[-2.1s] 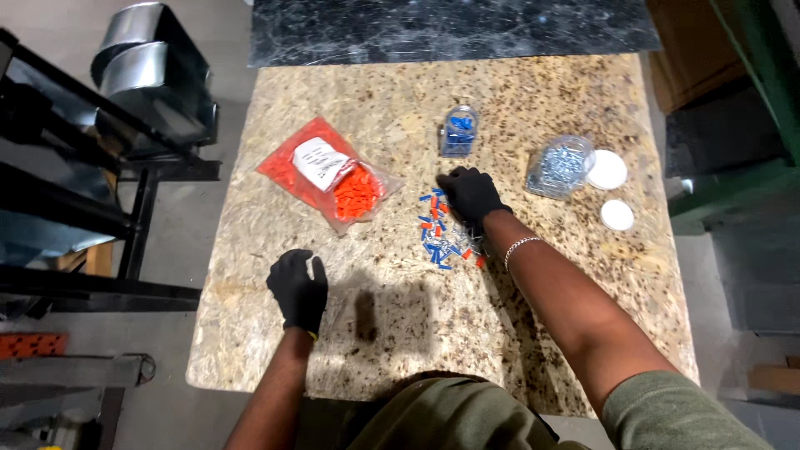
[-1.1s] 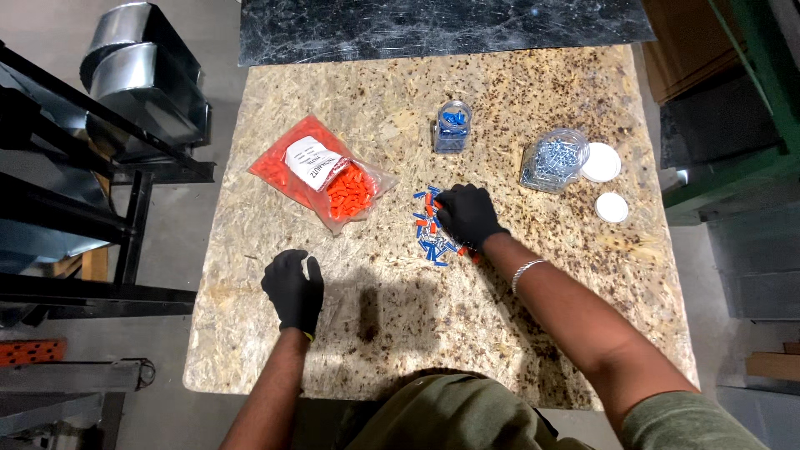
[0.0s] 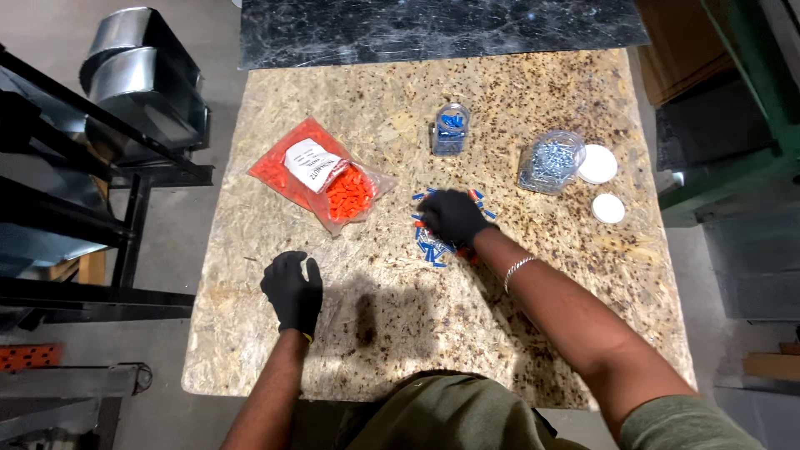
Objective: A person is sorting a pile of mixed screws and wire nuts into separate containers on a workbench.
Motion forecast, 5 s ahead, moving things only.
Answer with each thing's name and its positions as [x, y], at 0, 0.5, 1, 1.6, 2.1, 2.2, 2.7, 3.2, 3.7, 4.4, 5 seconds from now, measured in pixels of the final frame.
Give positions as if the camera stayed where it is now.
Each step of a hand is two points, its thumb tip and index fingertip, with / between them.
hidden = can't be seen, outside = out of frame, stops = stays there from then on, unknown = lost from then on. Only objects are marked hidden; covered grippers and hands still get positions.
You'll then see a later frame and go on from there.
blue plastic anchor: hidden hidden hidden [412, 156] [398, 177] hidden hidden hidden hidden hidden hidden
right hand: [422, 209]/[424, 209] [453, 224]/[454, 222] [442, 229]/[449, 231] [464, 135]/[470, 142] [402, 186]/[400, 182] [410, 188]/[410, 181] [466, 96]/[462, 89] [475, 201]/[476, 196] [465, 114]/[470, 119] [444, 203]/[447, 202] [471, 106]/[469, 97]

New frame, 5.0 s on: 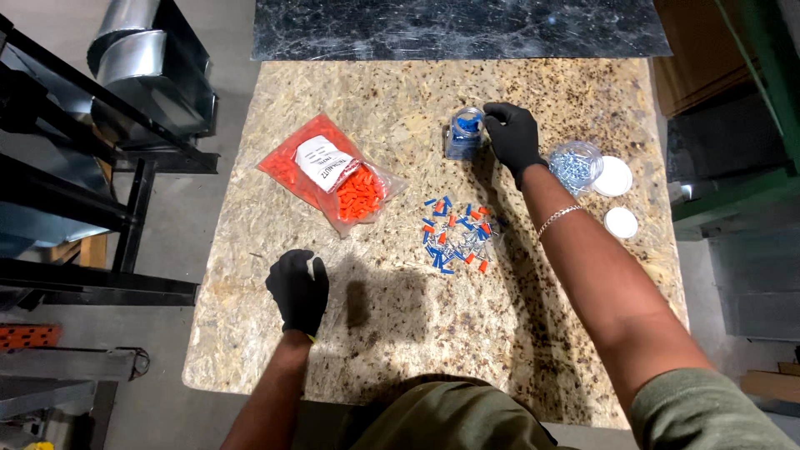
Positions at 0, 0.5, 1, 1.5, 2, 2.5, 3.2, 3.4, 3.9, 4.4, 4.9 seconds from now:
blue plastic anchor: [430, 201] [430, 201] [430, 201] [430, 201] [454, 160] [476, 121] hidden hidden hidden hidden hidden
blue plastic anchor: hidden hidden hidden hidden hidden hidden hidden hidden hidden [480, 205] [446, 169]
right hand: [491, 114]/[489, 104] [446, 211]/[449, 209] [491, 140]/[490, 147] [436, 201]/[432, 194] [431, 202]/[430, 207] [481, 129]/[482, 127] [477, 236]/[480, 233] [474, 235]/[481, 232] [471, 237]/[483, 241] [483, 204]/[481, 213] [428, 192]/[431, 177]

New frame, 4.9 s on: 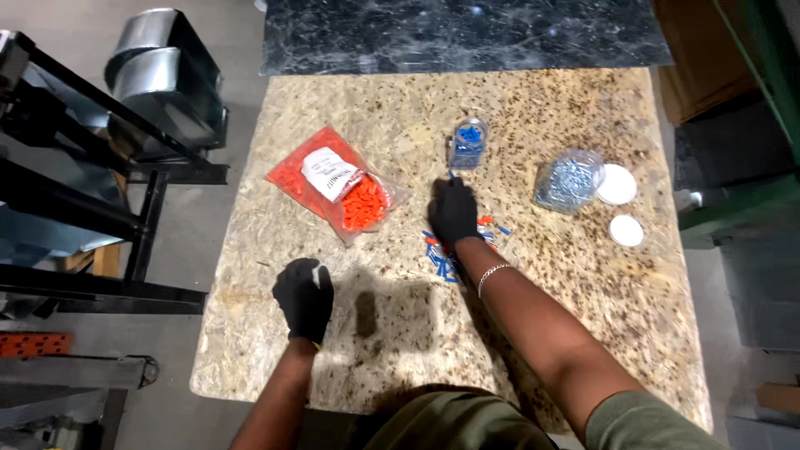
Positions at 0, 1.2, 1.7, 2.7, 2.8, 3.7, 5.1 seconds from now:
blue plastic anchor: [451, 176] [478, 131] hidden hidden hidden hidden hidden
blue plastic anchor: [504, 230] hidden hidden [482, 151] [477, 137] hidden hidden
left hand: [321, 268]/[316, 263] [322, 268]/[316, 262] [323, 266]/[319, 262] [322, 265]/[318, 260] [322, 266]/[317, 261] [321, 265]/[317, 260] [452, 235]/[450, 232]
right hand: [434, 199]/[437, 184] [485, 132]/[484, 128] [492, 178]/[497, 183] [484, 146]/[482, 157] [488, 133]/[486, 140] [468, 207]/[473, 214] [529, 269]/[545, 247]

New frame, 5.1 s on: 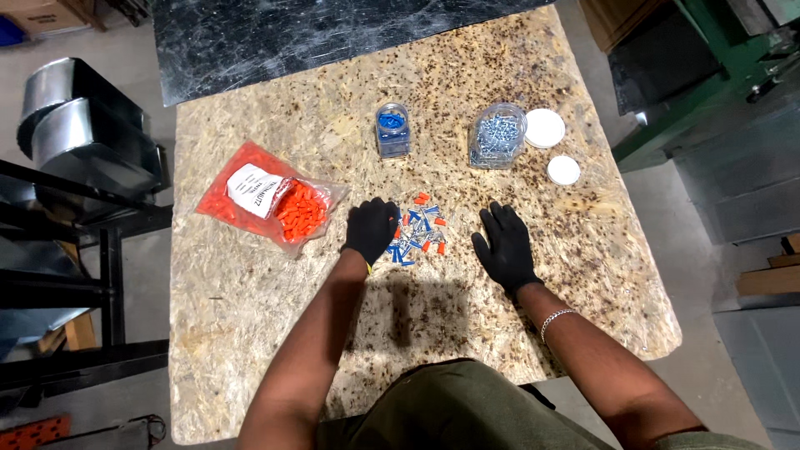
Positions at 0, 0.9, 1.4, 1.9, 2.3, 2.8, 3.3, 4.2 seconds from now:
left hand: [394, 222]/[392, 219] [400, 197]/[399, 197] [505, 113]/[499, 119] [459, 214]/[456, 217] [424, 172]/[429, 169] [485, 115]/[482, 111] [420, 205]/[417, 209] [420, 209]/[417, 208]

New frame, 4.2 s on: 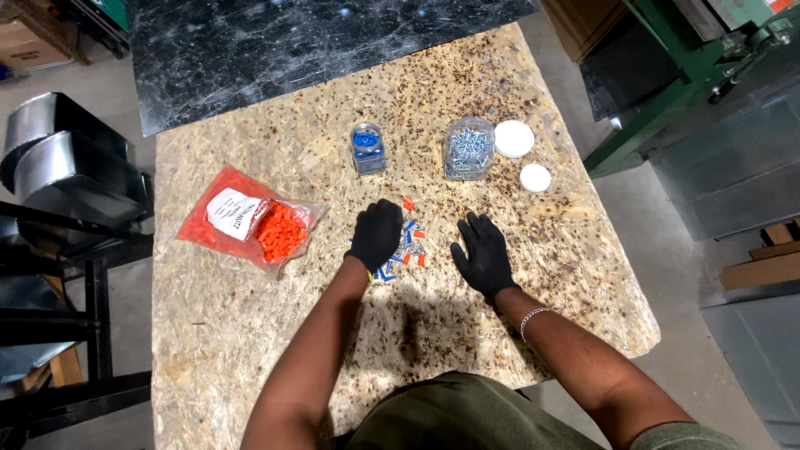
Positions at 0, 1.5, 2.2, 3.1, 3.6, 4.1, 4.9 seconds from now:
left hand: [397, 222]/[394, 221] [395, 213]/[391, 225] [436, 128]/[437, 132] [297, 324]/[289, 317] [330, 308]/[323, 296] [303, 303]/[305, 303] [294, 310]/[291, 306]
right hand: [453, 245]/[460, 222] [452, 244]/[460, 221] [453, 244]/[461, 221] [406, 212]/[405, 208] [310, 214]/[308, 201] [349, 253]/[353, 251] [344, 214]/[342, 211]

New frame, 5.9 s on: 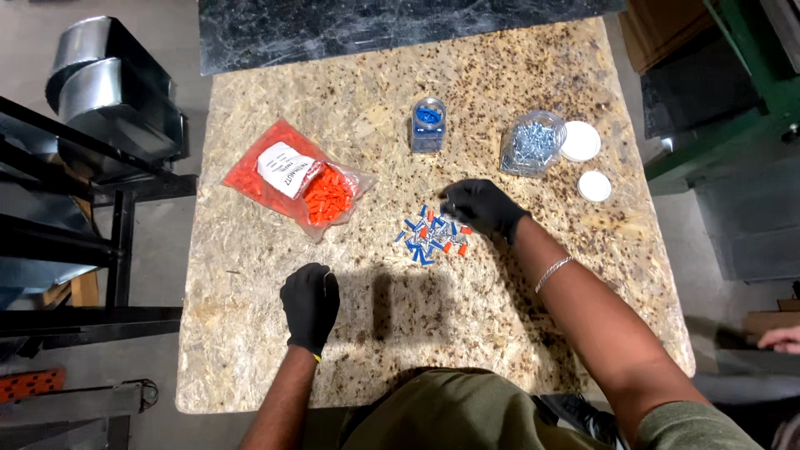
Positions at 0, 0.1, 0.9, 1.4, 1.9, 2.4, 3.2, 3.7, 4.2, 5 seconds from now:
silver screw: [444, 200] [445, 179] hidden hidden hidden hidden hidden hidden hidden hidden
blue plastic anchor: hidden hidden hidden hidden hidden hidden hidden [407, 224] [425, 179] hidden
right hand: [453, 198]/[440, 193] [445, 172]/[431, 170] [560, 109]/[557, 96] [438, 211]/[445, 211] [444, 125]/[442, 127] [455, 211]/[458, 205] [362, 185]/[360, 178] [413, 231]/[410, 224] [432, 175]/[428, 183] [420, 217]/[420, 214]

